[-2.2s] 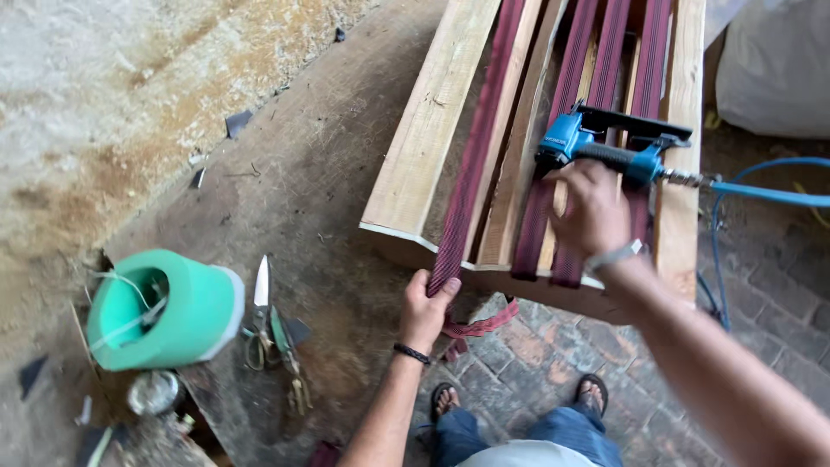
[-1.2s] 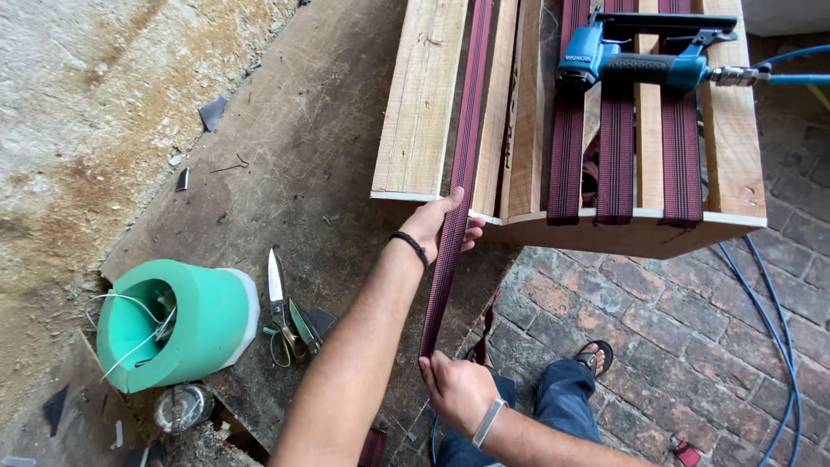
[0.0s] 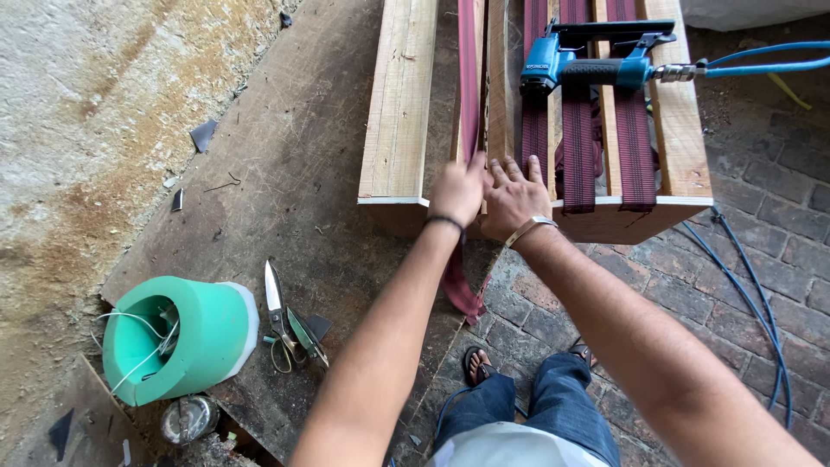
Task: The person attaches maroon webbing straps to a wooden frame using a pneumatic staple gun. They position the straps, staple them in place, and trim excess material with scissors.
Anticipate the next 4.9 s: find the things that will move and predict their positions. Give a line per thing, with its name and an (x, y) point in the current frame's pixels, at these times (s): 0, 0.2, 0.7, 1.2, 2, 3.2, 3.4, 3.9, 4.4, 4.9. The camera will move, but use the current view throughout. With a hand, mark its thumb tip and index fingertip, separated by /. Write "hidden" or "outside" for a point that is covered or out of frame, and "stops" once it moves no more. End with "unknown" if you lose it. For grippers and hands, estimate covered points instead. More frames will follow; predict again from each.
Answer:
blue pneumatic staple gun: (590, 65) (590, 65) (590, 65) (590, 65) (590, 65) (488, 245) (478, 247) stops
maroon webbing strap: (460, 214) (457, 172) (460, 158) (438, 227) (432, 230) (439, 295) stops
left hand: (478, 156)/(482, 185) (462, 83)/(477, 116) (474, 89)/(484, 104) (439, 235)/(441, 249) (425, 237)/(424, 248) (428, 227)/(426, 242) (429, 227)/(428, 241) (433, 224)/(432, 244) stops
right hand: (480, 217)/(480, 183) (479, 218)/(484, 190) (488, 216)/(488, 177) (475, 218)/(485, 174) (474, 224)/(485, 178) (506, 253)/(472, 227) (502, 250)/(473, 226) (492, 252)/(464, 225) (496, 253)/(470, 229) (500, 253)/(466, 225)

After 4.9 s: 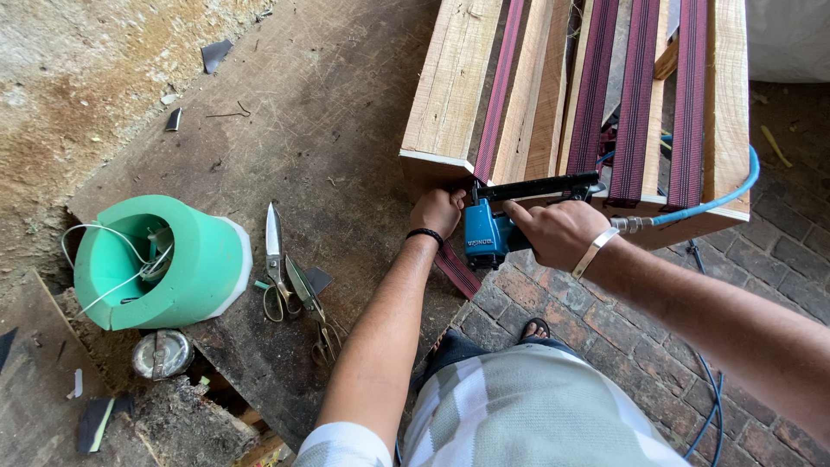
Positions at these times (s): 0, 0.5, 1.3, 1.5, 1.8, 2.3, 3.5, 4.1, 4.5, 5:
blue pneumatic staple gun: (519, 222) (524, 226) (621, 103) (627, 109) (625, 102) (622, 105) (619, 116) stops
maroon webbing strap: (454, 269) (456, 270) (491, 258) (491, 258) (491, 258) (491, 258) (485, 244) (480, 253) (467, 287) (460, 291)
large scissors with dark blades: (313, 307) (313, 307) (313, 307) (313, 307) (313, 307) (313, 307) (394, 251) (541, 245) (538, 232) (534, 224)
left hand: (462, 192)/(460, 212) (461, 195)/(461, 206) (475, 202)/(466, 180) (517, 183)/(507, 142) (514, 181)/(494, 134) (429, 207)/(427, 192) (391, 245)/(389, 243) (466, 204)/(442, 205) (452, 206)/(451, 214) (453, 208)/(452, 220)
right hand: (541, 232)/(510, 198) (541, 236)/(520, 206) (594, 139)/(602, 91) (594, 145)/(599, 102) (599, 143)/(604, 98) (599, 138)/(603, 104) (494, 289)/(482, 278) (554, 290)/(564, 292) (548, 263)/(558, 270) (542, 261)/(552, 264)

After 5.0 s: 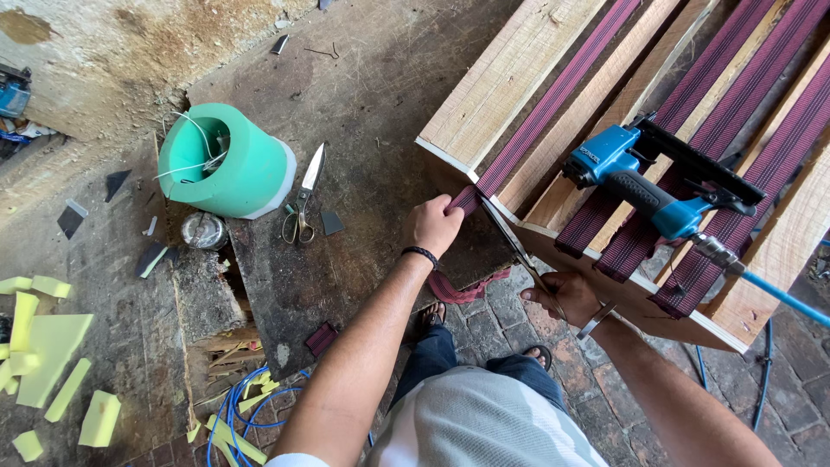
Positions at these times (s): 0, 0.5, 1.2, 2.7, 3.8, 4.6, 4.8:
maroon webbing strap: (445, 288) (443, 291) (434, 287) (478, 276) outside outside outside
large scissors with dark blades: (524, 257) (507, 251) (499, 235) (332, 235) stops
left hand: (453, 210)/(448, 221) (451, 204)/(444, 211) (427, 212)/(424, 220) (411, 154)/(418, 149) (827, 456)/outside outside outside
right hand: (525, 296)/(538, 303) (512, 291)/(517, 293) (500, 275)/(513, 283) (513, 383)/(523, 377) outside outside outside

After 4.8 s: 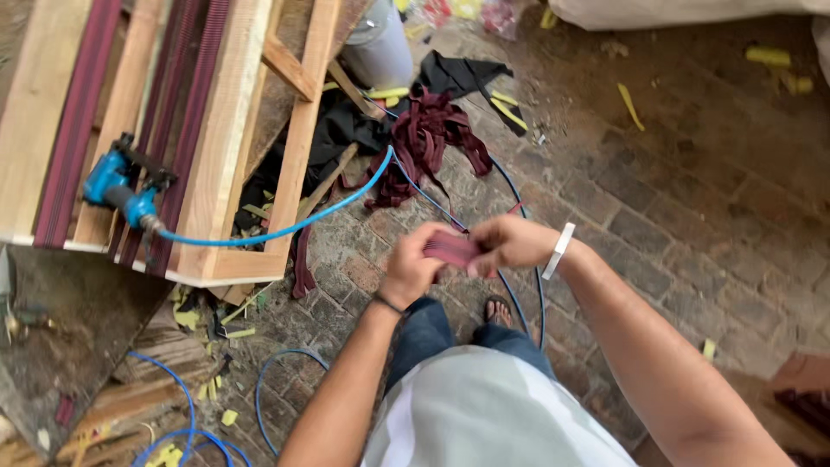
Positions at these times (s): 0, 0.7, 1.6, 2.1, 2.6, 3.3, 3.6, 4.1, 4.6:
maroon webbing strap: (453, 249) (297, 385) (233, 397) (282, 354) (275, 357) (277, 340) (237, 379) (277, 351) (273, 377)
left hand: (446, 255)/(456, 237) (219, 437)/(159, 425) (162, 448)/(111, 456) (260, 390)/(253, 377) (242, 384)/(238, 375) (318, 387)/(320, 389) (312, 394)/(263, 388) (241, 411)/(236, 408) (251, 375)/(233, 379)
right hand: (473, 271)/(466, 264) (394, 339)/(373, 335) (317, 358)/(315, 355) (288, 325)/(294, 326) (290, 345)/(270, 316) (228, 322)/(214, 313) (239, 346)/(222, 340) (278, 336)/(263, 326) (258, 384)/(238, 362)

